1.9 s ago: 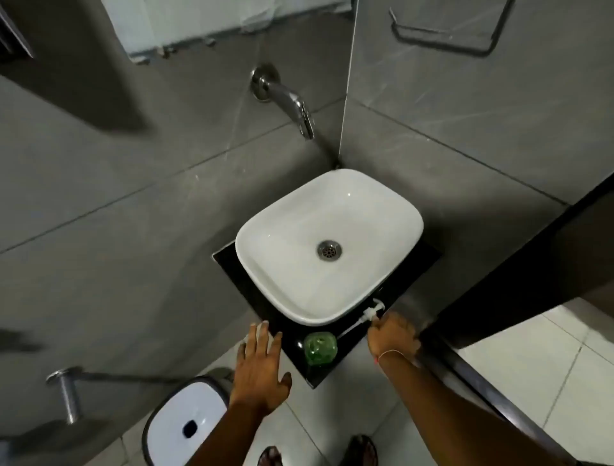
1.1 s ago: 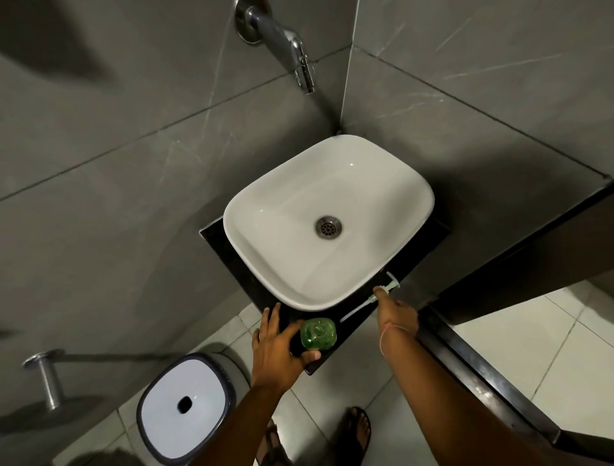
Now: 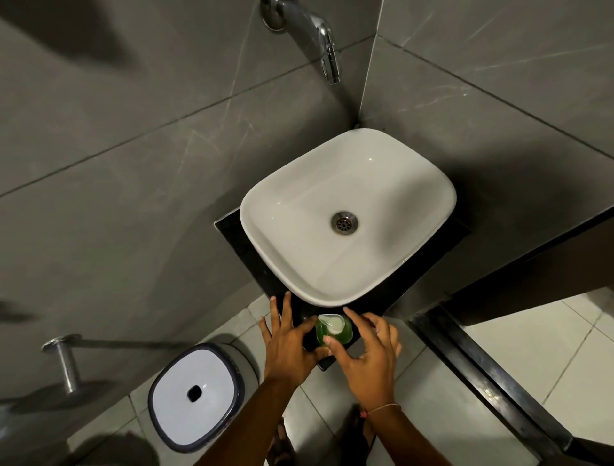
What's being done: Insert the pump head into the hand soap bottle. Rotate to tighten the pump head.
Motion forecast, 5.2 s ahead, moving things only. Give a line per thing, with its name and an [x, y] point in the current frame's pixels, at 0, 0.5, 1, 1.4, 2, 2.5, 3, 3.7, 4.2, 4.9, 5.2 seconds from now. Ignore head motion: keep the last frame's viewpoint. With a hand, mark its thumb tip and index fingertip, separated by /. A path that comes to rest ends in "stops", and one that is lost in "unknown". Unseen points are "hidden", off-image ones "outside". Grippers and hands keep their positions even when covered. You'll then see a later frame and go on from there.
right hand: [327, 337]/[343, 309] [318, 332]/[342, 328] [327, 333]/[333, 313] [318, 335]/[339, 316] [327, 334]/[337, 322] [325, 333]/[334, 321] [316, 330]/[341, 324] [316, 333]/[330, 317] [325, 334]/[332, 311] [330, 322]/[345, 324] [324, 324]/[345, 326]

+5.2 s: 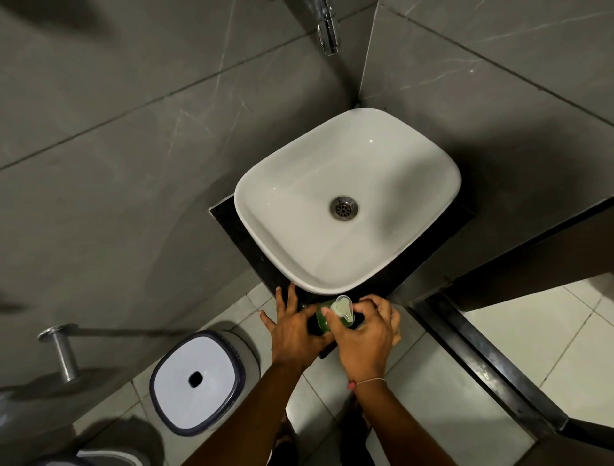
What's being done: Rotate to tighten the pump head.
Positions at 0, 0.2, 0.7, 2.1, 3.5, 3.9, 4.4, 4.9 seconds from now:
right hand: [322, 312]/[344, 314] [326, 314]/[342, 309] [325, 320]/[340, 309] [324, 320]/[342, 312] [317, 319]/[339, 304] [318, 321]/[339, 305] [329, 322]/[335, 306] [324, 319]/[335, 306]

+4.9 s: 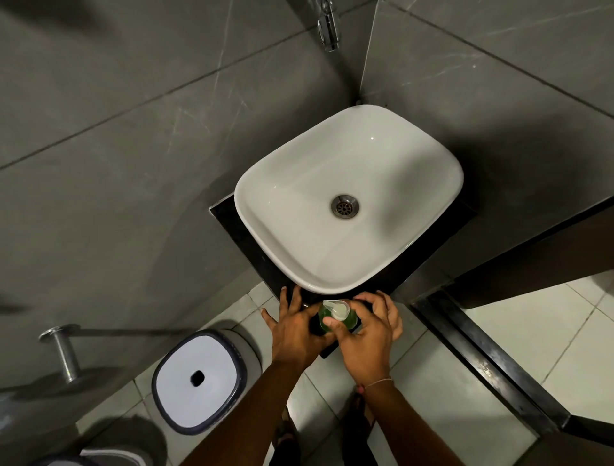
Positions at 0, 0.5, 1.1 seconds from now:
right hand: [325, 319]/[337, 305] [362, 329]/[323, 301] [332, 318]/[352, 306]

